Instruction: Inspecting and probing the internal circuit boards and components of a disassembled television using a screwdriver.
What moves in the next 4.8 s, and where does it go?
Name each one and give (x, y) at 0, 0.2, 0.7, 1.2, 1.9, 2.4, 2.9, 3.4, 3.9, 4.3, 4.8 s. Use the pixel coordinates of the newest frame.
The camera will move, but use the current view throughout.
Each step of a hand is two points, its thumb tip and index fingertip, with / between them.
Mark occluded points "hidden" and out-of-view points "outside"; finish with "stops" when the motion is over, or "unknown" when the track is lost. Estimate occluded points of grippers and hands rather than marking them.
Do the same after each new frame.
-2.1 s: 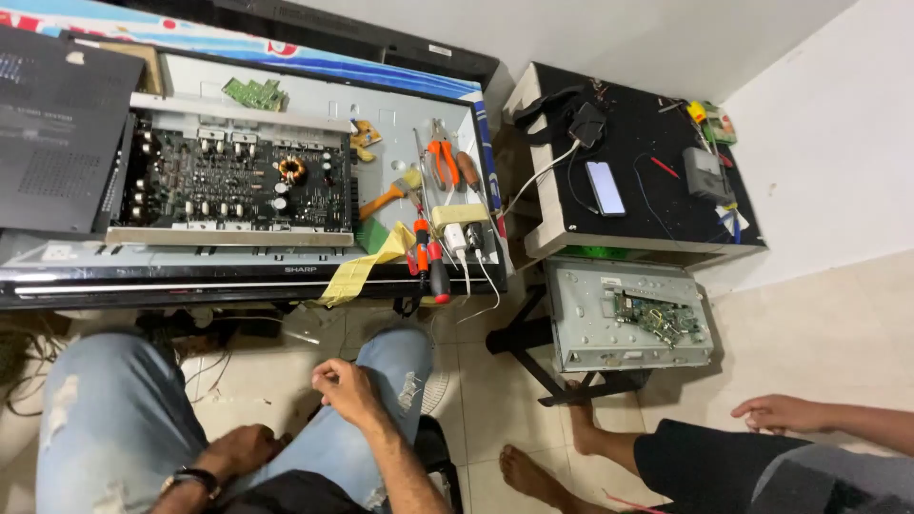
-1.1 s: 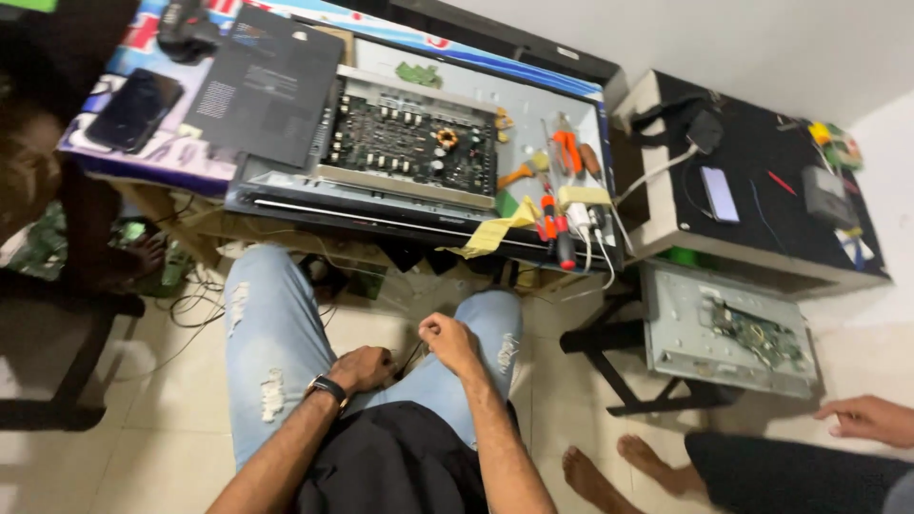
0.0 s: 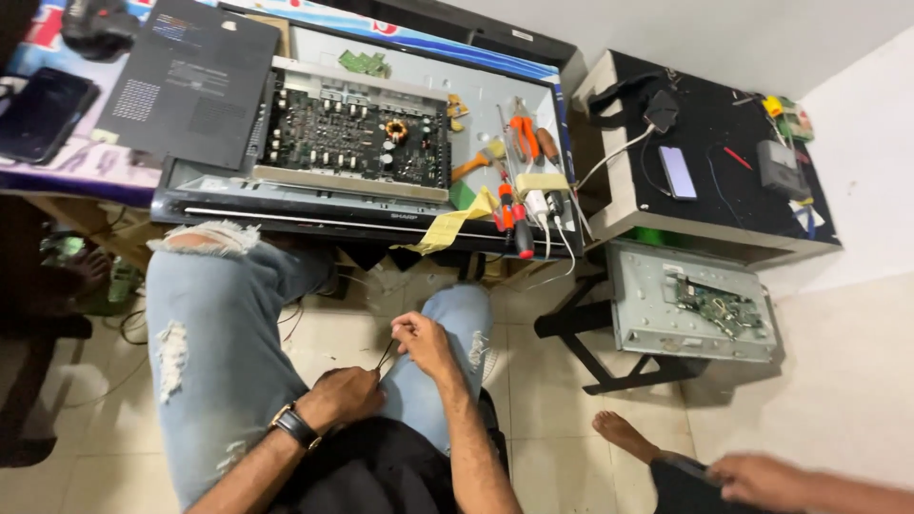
small red screwdriver: (498, 218) (498, 218) (498, 218) (498, 218) (500, 182) (500, 153) (417, 81) (362, 102) (352, 120) (360, 121) (372, 117)
left hand: (382, 394)/(366, 394) (392, 377)/(383, 359) (391, 211)/(371, 210) (402, 233)/(391, 249) (495, 216)/(502, 209) (504, 173)/(509, 175) (408, 46)/(408, 56) (366, 94)/(366, 97) (360, 118)/(357, 125) (367, 116)/(367, 126) (385, 116)/(377, 116)
right hand: (395, 330)/(390, 329) (390, 329)/(386, 328) (379, 310)/(379, 319) (346, 358)/(351, 362) (356, 385)/(361, 384) (356, 383)/(363, 381) (355, 368)/(351, 371) (332, 356)/(336, 362) stops

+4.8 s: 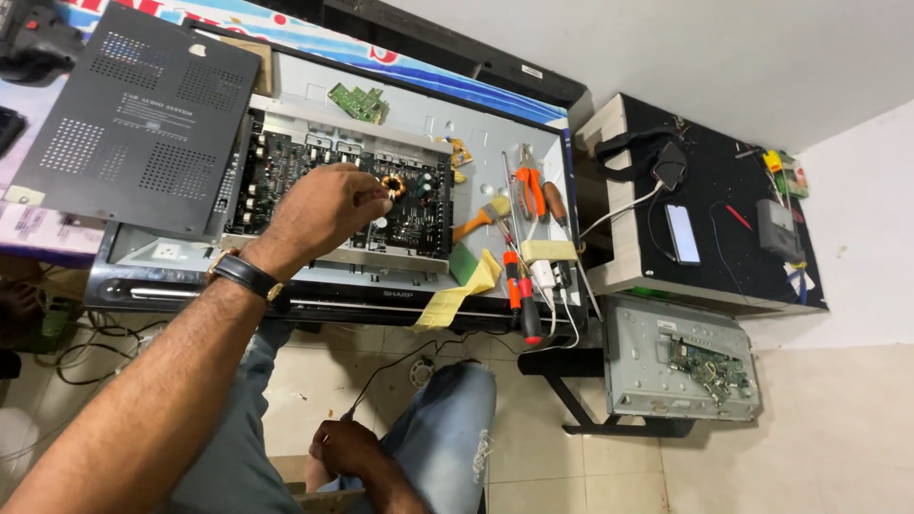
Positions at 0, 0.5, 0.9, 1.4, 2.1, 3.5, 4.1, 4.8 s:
small red screwdriver: (371, 196) (367, 192) (353, 188) (338, 186) hidden (367, 192) (368, 190) (433, 257)
left hand: (390, 207)/(379, 201) (386, 201)/(367, 207) (371, 190)/(357, 193) (355, 191)/(347, 195) (354, 190)/(347, 196) (381, 198)/(373, 188) (380, 193)/(372, 192) (429, 283)/(442, 276)
right hand: (314, 448)/(314, 451) (314, 450)/(316, 450) (313, 447)/(315, 450) (310, 448)/(315, 454) (310, 449)/(313, 454) (307, 449)/(313, 453) (316, 450)/(314, 453) (478, 274)/(445, 270)

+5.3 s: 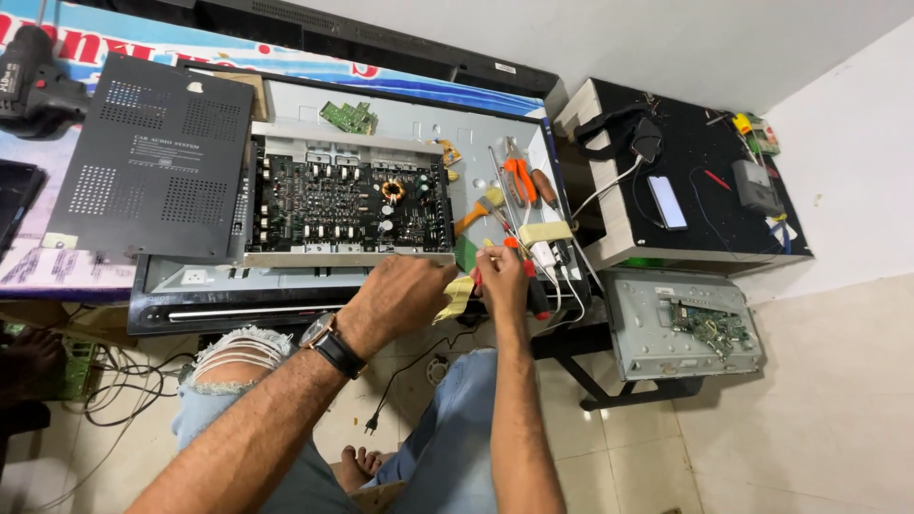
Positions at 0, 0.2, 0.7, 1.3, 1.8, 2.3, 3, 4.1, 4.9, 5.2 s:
long screwdriver with red and black handle: (531, 271) (531, 271) (531, 271) (533, 272) (535, 271) (532, 274) (497, 289) (702, 258) (437, 180) (425, 156)
left hand: (440, 300)/(446, 283) (441, 304)/(438, 293) (438, 312)/(429, 301) (426, 323)/(419, 314) (426, 327)/(411, 317) (422, 326)/(406, 321) (428, 322)/(410, 317) (424, 217)/(398, 138) (416, 234)/(411, 240) (414, 231)/(417, 234)
right hand: (479, 252)/(480, 253) (470, 252)/(476, 256) (466, 260)/(478, 253) (534, 297)/(547, 286) (533, 294)/(548, 294) (527, 301)/(549, 295) (482, 315)/(507, 290) (783, 323)/(841, 308) (464, 138)/(501, 87) (442, 118)/(473, 78)

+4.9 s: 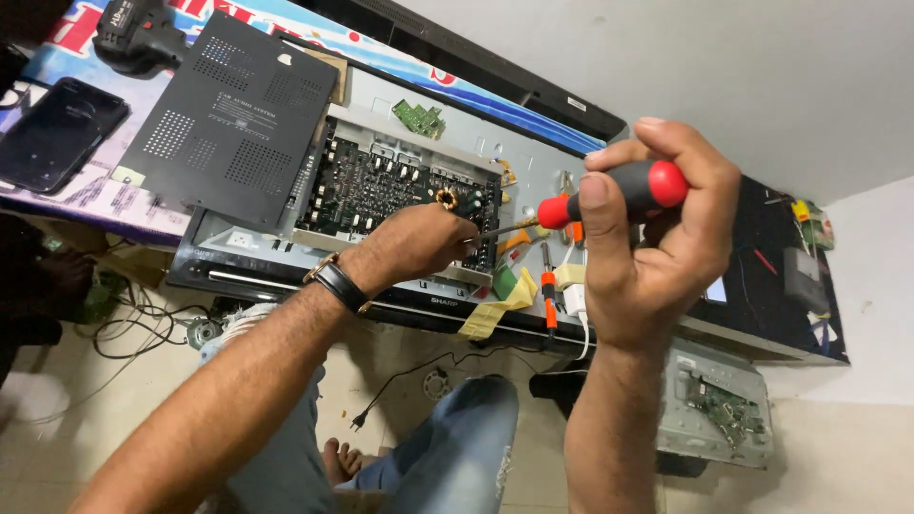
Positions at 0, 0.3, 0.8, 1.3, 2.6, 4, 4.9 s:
long screwdriver with red and black handle: (557, 213) (537, 186) (530, 181) (527, 183) (517, 197) (569, 207) (563, 220)
left hand: (470, 248)/(462, 253) (466, 245)/(467, 248) (464, 241)/(458, 248) (466, 243)/(460, 246) (463, 243)/(449, 254) (472, 253)/(442, 258) (461, 259)/(450, 264)
right hand: (596, 176)/(647, 134) (563, 148)/(604, 115) (553, 145)/(590, 111) (554, 147)/(590, 114) (590, 163)/(571, 182) (646, 191)/(626, 162) (670, 240)/(606, 160)

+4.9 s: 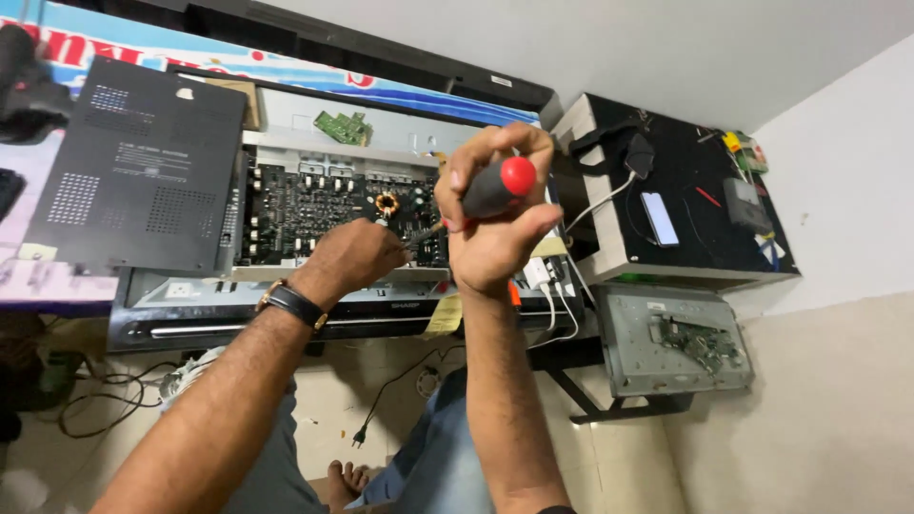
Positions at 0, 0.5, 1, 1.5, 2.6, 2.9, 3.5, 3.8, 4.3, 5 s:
long screwdriver with red and black handle: (466, 211) (450, 209) (434, 208) (441, 207) (429, 207) (424, 212) (471, 221) (477, 223) (512, 235) (499, 245)
left hand: (408, 260)/(400, 267) (403, 261)/(395, 265) (406, 259)/(392, 265) (396, 264)/(381, 268) (393, 265)/(385, 268) (394, 262)/(385, 265) (381, 258)/(379, 263) (377, 254)/(375, 260) (371, 246)/(369, 255) (369, 244)/(371, 262)
right hand: (562, 211)/(496, 144) (516, 191)/(488, 154) (504, 182)/(457, 153) (547, 165)/(454, 161) (475, 206)/(449, 160) (491, 204)/(437, 153) (581, 187)/(480, 192) (597, 193)/(524, 183) (637, 221)/(569, 191) (625, 222)/(563, 205)

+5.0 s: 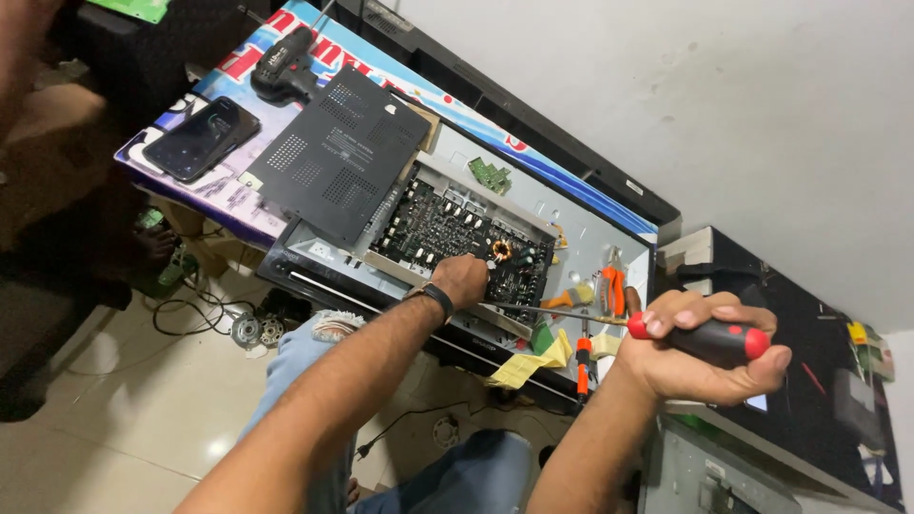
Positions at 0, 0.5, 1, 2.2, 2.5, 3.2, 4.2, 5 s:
long screwdriver with red and black handle: (643, 327) (632, 323) (650, 332) (756, 422) (735, 478) (490, 469) (449, 451) (450, 454)
left hand: (479, 279)/(474, 294) (480, 287)/(478, 291) (478, 289)/(487, 289) (505, 273)/(517, 269) (465, 250)/(472, 246) (322, 246)/(339, 248) (326, 233)/(338, 232) (332, 218)/(341, 216)
right hand: (785, 355)/(720, 317) (776, 357)/(712, 322) (810, 379)/(738, 335) outside outside (501, 437)/(481, 461) (437, 435)/(444, 465) (435, 437)/(444, 466)

